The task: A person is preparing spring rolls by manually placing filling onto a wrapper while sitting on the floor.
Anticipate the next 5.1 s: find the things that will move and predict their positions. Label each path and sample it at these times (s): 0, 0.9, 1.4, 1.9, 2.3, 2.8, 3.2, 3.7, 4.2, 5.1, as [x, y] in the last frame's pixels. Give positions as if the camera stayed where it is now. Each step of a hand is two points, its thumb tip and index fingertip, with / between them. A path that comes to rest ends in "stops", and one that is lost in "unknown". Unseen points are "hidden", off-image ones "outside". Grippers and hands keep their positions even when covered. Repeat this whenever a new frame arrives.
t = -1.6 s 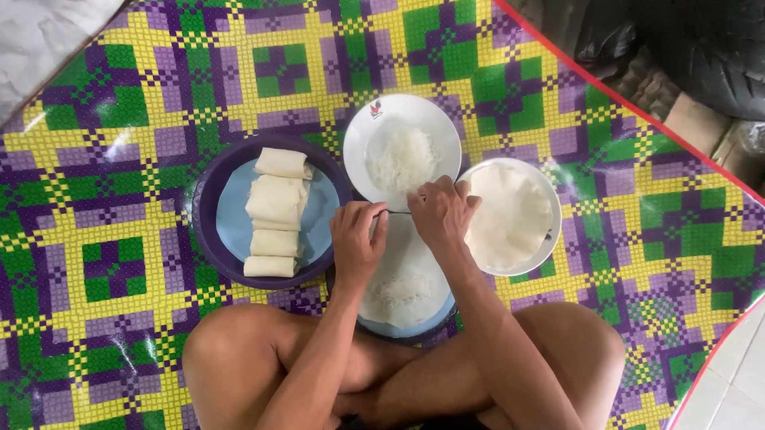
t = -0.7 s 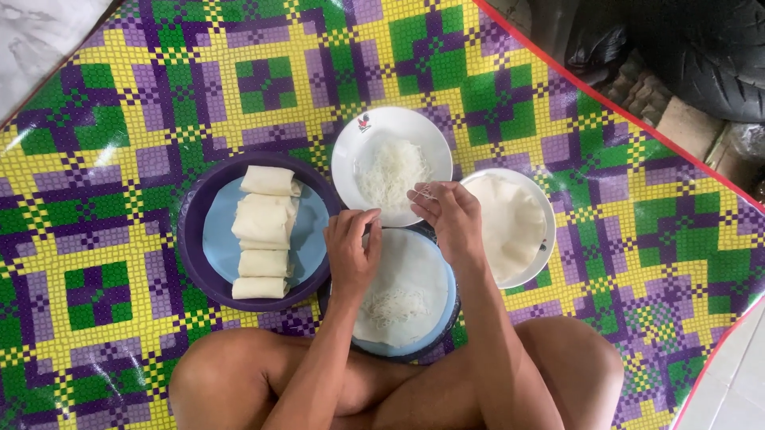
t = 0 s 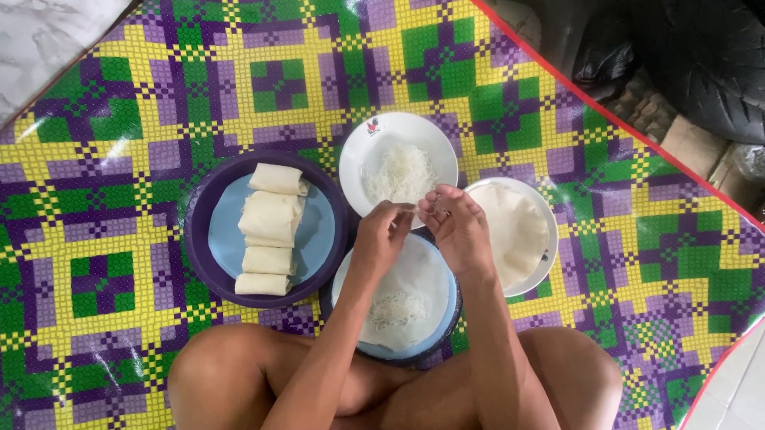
left hand: [413, 216]/[415, 207] [383, 318]/[390, 297] [394, 313]/[390, 295] [388, 316]/[383, 299] [383, 304]/[381, 288] [389, 305]/[388, 299] [383, 305]/[382, 297] [378, 312]/[374, 287] [373, 310]/[375, 293] [379, 260]/[380, 260]
right hand: [442, 195]/[442, 188] [425, 314]/[403, 299] [425, 299]/[403, 291] [413, 314]/[408, 298] [403, 318]/[401, 294] [413, 303]/[411, 297] [415, 305]/[410, 291] [409, 311]/[398, 292] [420, 298]/[415, 290] [419, 260]/[410, 264]

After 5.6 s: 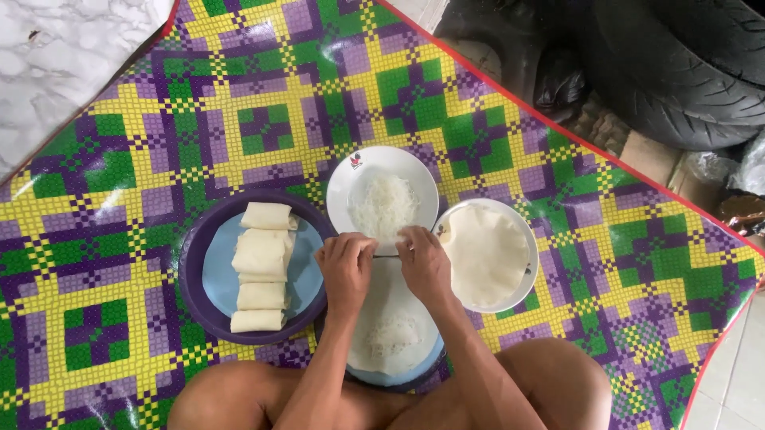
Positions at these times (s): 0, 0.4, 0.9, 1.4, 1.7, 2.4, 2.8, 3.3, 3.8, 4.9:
small clump of white noodle filling: [394, 336] [394, 336] [394, 336] [394, 336] [394, 336] [387, 324] [389, 325] [384, 329] [386, 321] [384, 333]
left hand: [378, 241]/[375, 248] [380, 235]/[369, 224] [374, 237]/[368, 226] [363, 258]/[365, 249] [371, 310]/[375, 298] [379, 324]/[377, 309] [373, 323]/[371, 310] [377, 325]/[370, 319] [376, 327]/[362, 301] [371, 321]/[368, 318]
right hand: [403, 238]/[398, 237] [405, 211]/[400, 211] [448, 210]/[439, 211] [404, 268]/[405, 254] [415, 316]/[399, 311] [405, 326]/[393, 314] [418, 316]/[406, 304] [393, 320]/[387, 318] [417, 316]/[411, 294] [398, 325]/[390, 308]

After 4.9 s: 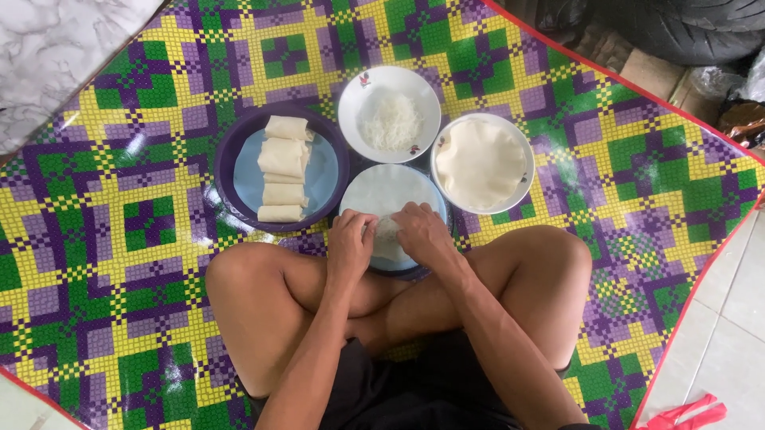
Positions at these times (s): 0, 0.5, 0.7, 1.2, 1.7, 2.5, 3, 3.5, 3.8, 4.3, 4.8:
left hand: [377, 222]/[375, 223] [378, 227]/[377, 218] [379, 223]/[377, 224] [350, 220]/[339, 208] [345, 223]/[336, 206] [370, 222]/[352, 193] [363, 227]/[345, 195] [394, 231]/[380, 220] [379, 199]/[372, 213] [368, 149]/[374, 152] [363, 143]/[367, 136]
right hand: [401, 232]/[395, 219] [411, 217]/[399, 206] [407, 218]/[400, 215] [445, 212]/[445, 202] [436, 216]/[439, 207] [396, 218]/[396, 218] [428, 221]/[432, 194] [414, 226]/[402, 210] [421, 193]/[416, 201] [400, 153]/[395, 150] [418, 122]/[412, 126]

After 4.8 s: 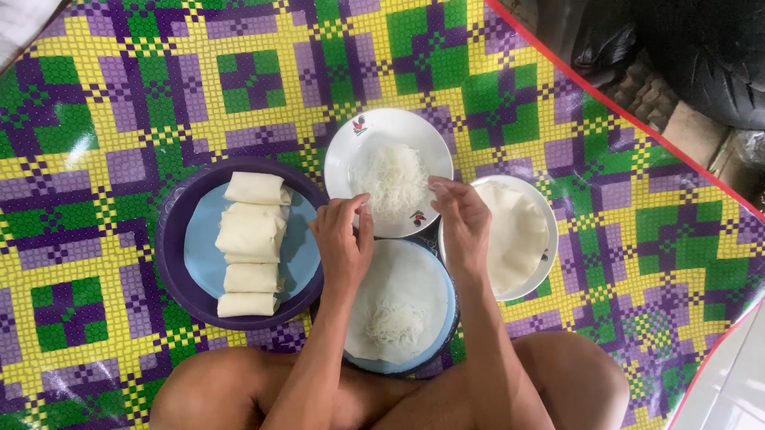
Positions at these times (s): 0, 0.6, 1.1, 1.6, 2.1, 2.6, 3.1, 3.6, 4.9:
small clump of white noodle filling: [393, 325] [393, 325] [393, 325] [393, 325] [393, 325] [393, 325] [393, 325] [393, 325] [390, 307]
left hand: [367, 207]/[371, 195] [401, 197]/[396, 193] [397, 208]/[399, 209] [397, 186]/[386, 183] [407, 204]/[405, 203] [390, 279]/[386, 268] [395, 325]/[394, 317] [389, 321]/[387, 316] [386, 319]/[376, 291]
right hand: [444, 187]/[433, 186] [458, 193]/[447, 185] [418, 194]/[405, 190] [426, 196]/[415, 191] [430, 202]/[414, 195] [429, 282]/[413, 268] [426, 315]/[413, 300] [434, 315]/[421, 298] [406, 323]/[398, 286]

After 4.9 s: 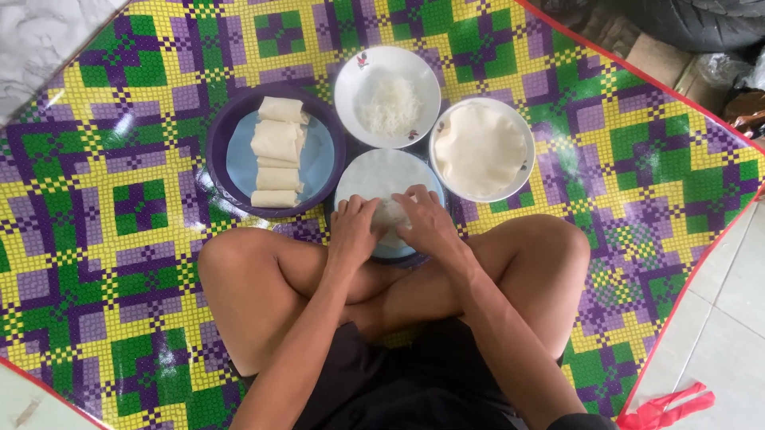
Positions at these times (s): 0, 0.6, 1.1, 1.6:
left hand: [386, 226]/[378, 205] [374, 208]/[373, 207] [359, 202]/[361, 211] [330, 201]/[340, 194]
right hand: [402, 230]/[396, 200] [406, 218]/[397, 202] [428, 191]/[423, 192] [443, 186]/[432, 183]

